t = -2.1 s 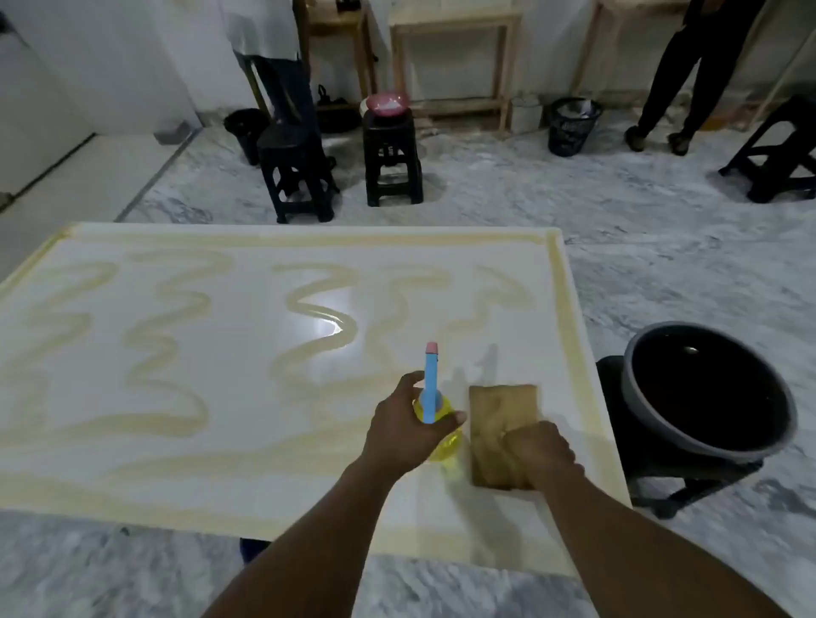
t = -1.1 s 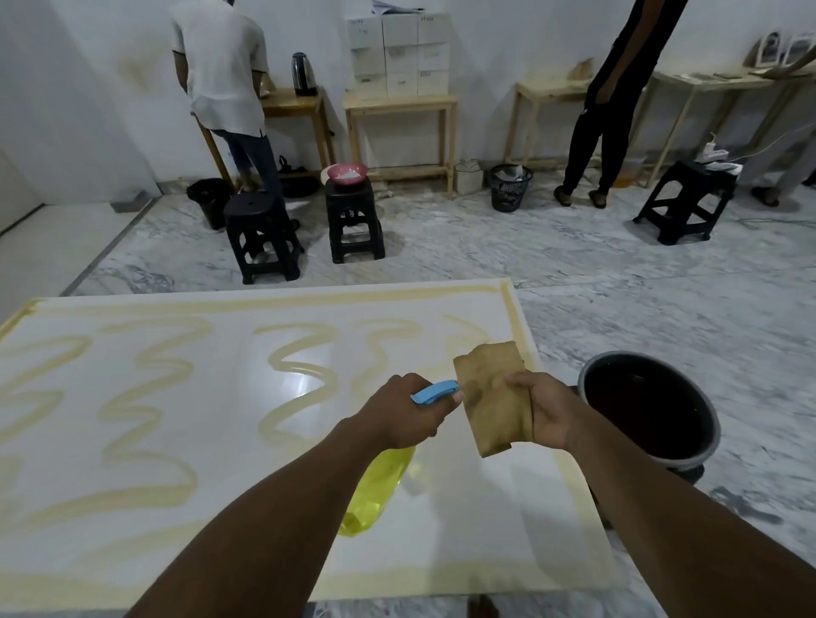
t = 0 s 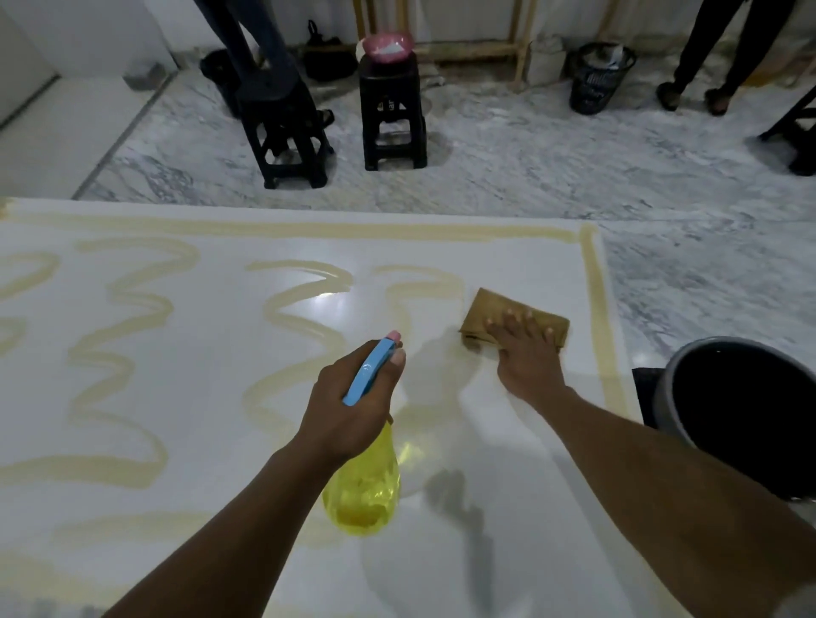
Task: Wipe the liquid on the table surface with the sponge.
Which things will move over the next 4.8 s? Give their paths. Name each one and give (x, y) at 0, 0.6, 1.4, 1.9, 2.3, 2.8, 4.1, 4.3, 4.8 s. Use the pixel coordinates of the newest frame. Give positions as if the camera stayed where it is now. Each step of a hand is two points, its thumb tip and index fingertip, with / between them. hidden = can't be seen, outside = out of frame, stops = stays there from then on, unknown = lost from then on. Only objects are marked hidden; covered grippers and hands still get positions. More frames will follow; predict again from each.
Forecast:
yellow spray bottle with blue trigger: (363, 464) outside (287, 448) outside (144, 583) (189, 415) (9, 463) (79, 402) (66, 488)
brown folded sponge cloth: (513, 321) (468, 566) (448, 285) (419, 512) (396, 453) (398, 257) (354, 276) (369, 245) (379, 398)
left hand: (400, 352)/(410, 337) (323, 498)/(339, 481) (311, 342)/(322, 344) (230, 467)/(231, 470) (199, 409)/(206, 408) (222, 317)/(239, 339) (56, 342)/(82, 358) (118, 301)/(142, 325) (117, 378)/(134, 391)
right hand: (510, 359)/(493, 331) (487, 541)/(471, 537) (440, 317)/(427, 297) (413, 570)/(398, 529) (395, 448)/(388, 428) (386, 283)/(385, 278) (337, 269)/(348, 273) (381, 263)/(380, 250) (366, 448)/(362, 414)

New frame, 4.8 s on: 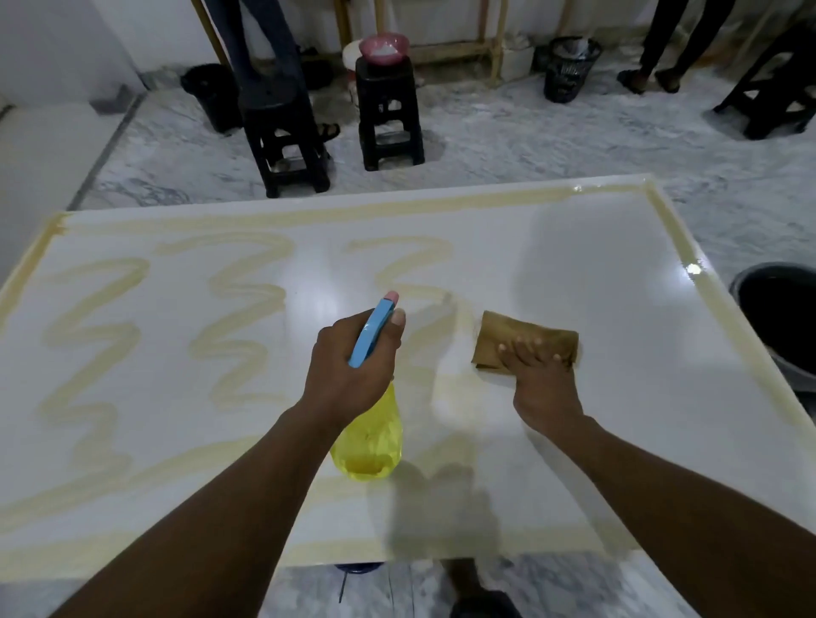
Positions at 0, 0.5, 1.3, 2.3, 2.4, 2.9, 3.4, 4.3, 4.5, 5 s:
yellow spray bottle with blue trigger: (369, 418) outside (303, 368) (189, 541) (217, 479) (257, 352) (203, 493) (167, 392) (188, 373) (164, 456)
brown folded sponge cloth: (524, 344) (530, 528) (440, 242) (430, 455) (432, 369) (395, 234) (415, 409) (343, 205) (362, 237) (364, 371)
left hand: (401, 310)/(399, 328) (355, 485)/(362, 516) (324, 280)/(320, 296) (232, 395)/(243, 413) (245, 346)/(261, 368) (276, 268)/(283, 282) (221, 378)/(248, 393) (184, 294)/(203, 310) (205, 287)/(209, 300) (186, 349)/(205, 347)
right hand: (526, 389)/(504, 364) (544, 494)/(528, 501) (437, 265)/(425, 253) (430, 437)/(421, 423) (428, 356)/(418, 349) (396, 262)/(379, 247) (418, 457)/(393, 420) (356, 225)/(353, 220) (354, 260)/(346, 245) (370, 415)/(348, 387)

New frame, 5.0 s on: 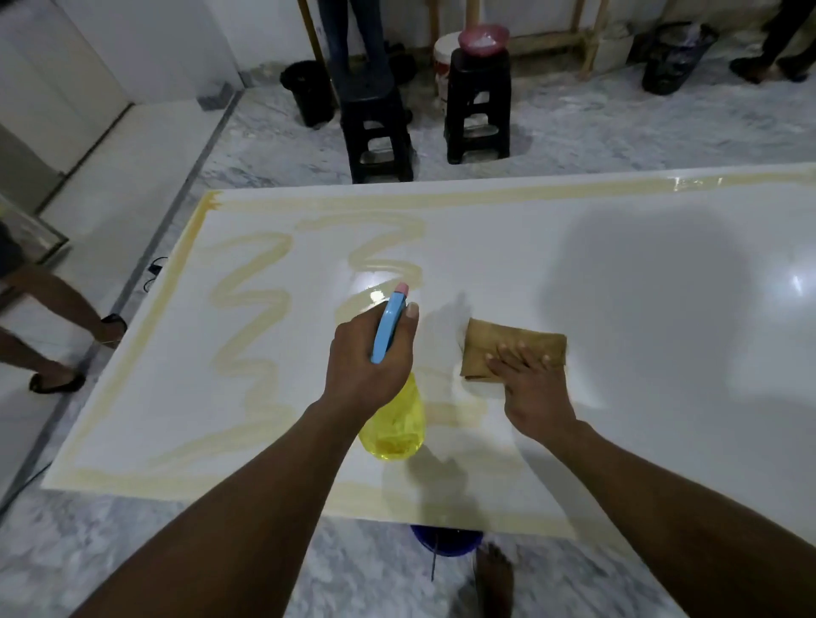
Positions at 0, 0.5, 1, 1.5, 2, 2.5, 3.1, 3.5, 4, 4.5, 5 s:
yellow spray bottle with blue trigger: (394, 403) outside (254, 448) (254, 439) (109, 557) (218, 330) (247, 328) (139, 474) (133, 410) (213, 269) (192, 319)
brown folded sponge cloth: (513, 352) (514, 564) (464, 266) (466, 370) (426, 488) (408, 208) (416, 288) (412, 447) (363, 390) (398, 214) (373, 315)
left hand: (415, 305)/(429, 305) (260, 511)/(281, 533) (277, 332)/(290, 357) (280, 340)/(296, 355) (120, 425)/(175, 432) (240, 242)/(253, 270) (266, 247)/(276, 273) (165, 366)/(192, 377) (152, 304)/(185, 332) (231, 202)/(238, 225) (213, 241)/(228, 263)
right hand: (519, 396)/(494, 367) (512, 519)/(513, 544) (482, 289)/(475, 291) (466, 399)/(445, 372) (423, 489)/(420, 486) (417, 217)/(419, 217) (414, 327)/(398, 306) (411, 496)/(391, 452) (370, 375)/(369, 372) (387, 230)/(389, 225) (367, 342)/(357, 325)

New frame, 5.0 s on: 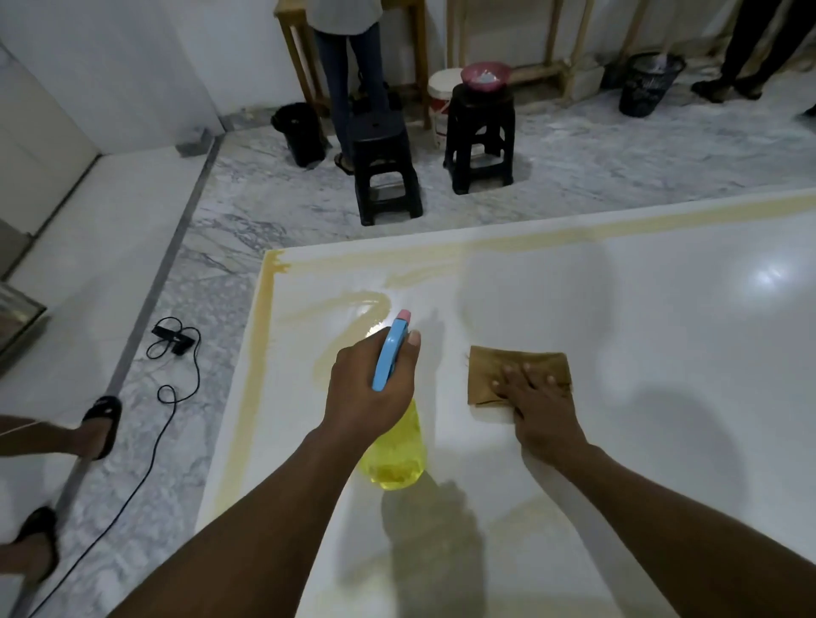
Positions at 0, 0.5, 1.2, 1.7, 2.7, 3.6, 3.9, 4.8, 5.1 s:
yellow spray bottle with blue trigger: (395, 429) outside (326, 377) (311, 431) (237, 426) (201, 577) outside (238, 392) (226, 444)
brown folded sponge cloth: (518, 377) (529, 532) (427, 259) (476, 368) (394, 265) (417, 480) (413, 561) (410, 286) (401, 360)
left hand: (413, 330)/(414, 351) (366, 516)/(384, 511) (335, 287)/(337, 316) (326, 332)/(330, 358) (248, 323)/(265, 344) (223, 456)/(246, 456) (159, 560)/(198, 546) (257, 314)/(263, 337) (246, 354)/(254, 371)
right hand: (523, 410)/(496, 389) (562, 561)/(537, 549) (445, 273)/(436, 268) (480, 402)/(454, 370) (393, 273)/(402, 280) (416, 524)/(391, 478) (423, 587)/(396, 570) (397, 304)/(390, 290) (389, 391)/(381, 360)

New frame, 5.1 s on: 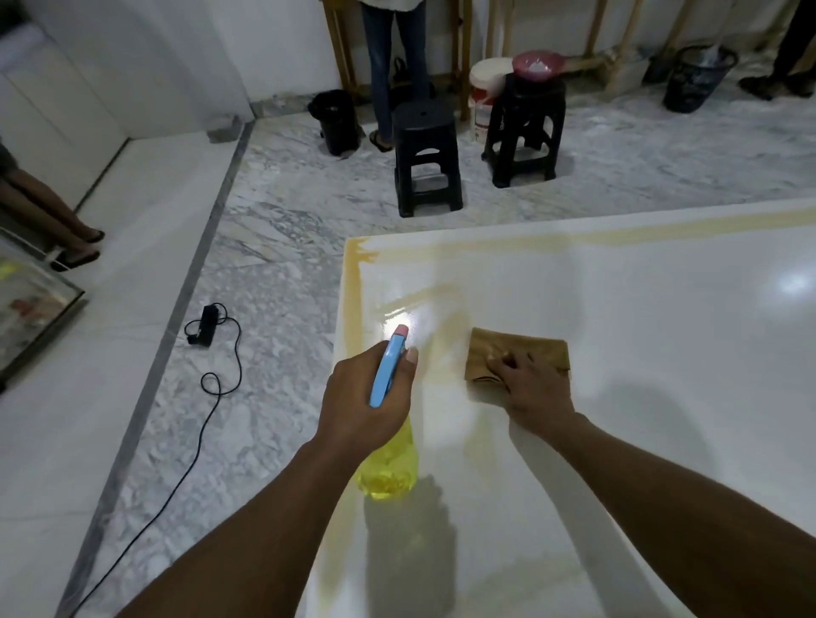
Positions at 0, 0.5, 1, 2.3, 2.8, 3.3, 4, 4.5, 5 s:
yellow spray bottle with blue trigger: (389, 443) outside (303, 445) outside (230, 434) (223, 436) outside (309, 590) (228, 604)
brown folded sponge cloth: (516, 358) (503, 542) (466, 267) (496, 571) (383, 257) (404, 360) (380, 588) (597, 466) (478, 565)
left hand: (411, 347)/(402, 366) (333, 533)/(347, 512) (325, 339)/(328, 359) (250, 560)/(279, 530) (257, 340)/(255, 372) (249, 345)/(249, 377) (161, 566)/(186, 567) (371, 489)/(371, 486) (292, 517)/(295, 513)
right hand: (505, 391)/(491, 358) (540, 574)/(519, 559) (465, 268)/(459, 263) (504, 573)/(490, 554) (403, 276)/(396, 276) (402, 385)/(384, 356) (408, 615)/(383, 601) (591, 487)/(594, 487) (435, 586)/(457, 549)

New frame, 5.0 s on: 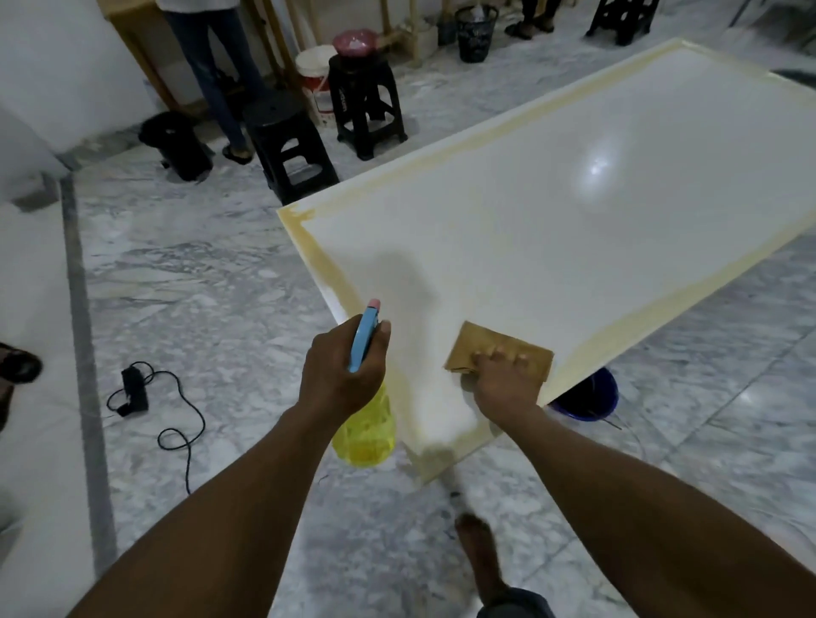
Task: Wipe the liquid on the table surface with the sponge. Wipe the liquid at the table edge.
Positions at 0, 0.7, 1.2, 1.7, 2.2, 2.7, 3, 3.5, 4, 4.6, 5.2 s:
yellow spray bottle with blue trigger: (366, 408) (303, 454) (345, 408) (267, 344) (214, 284) (229, 294) (234, 312) (288, 448) (323, 551) (235, 401) (205, 317)
brown folded sponge cloth: (498, 354) (457, 336) (415, 291) (367, 249) (280, 226) (283, 219) (296, 243) (362, 364) (429, 476) (299, 301) (278, 207)
left hand: (385, 321)/(378, 340) (352, 351)/(341, 377) (395, 315)/(378, 339) (288, 266)/(278, 283) (238, 230)/(228, 246) (256, 246)/(245, 258) (262, 260)/(250, 274) (318, 374)/(304, 393) (355, 456)/(340, 482) (278, 325)/(263, 340) (232, 271)/(225, 286)
right hand: (479, 380)/(480, 360) (475, 328)/(461, 322) (424, 267)/(409, 269) (354, 223)/(355, 234) (265, 214)/(276, 201) (285, 238)/(281, 215) (300, 270)/(292, 241) (363, 400)/(354, 356) (427, 453)/(425, 427) (300, 276)/(285, 287) (279, 233)/(271, 211)

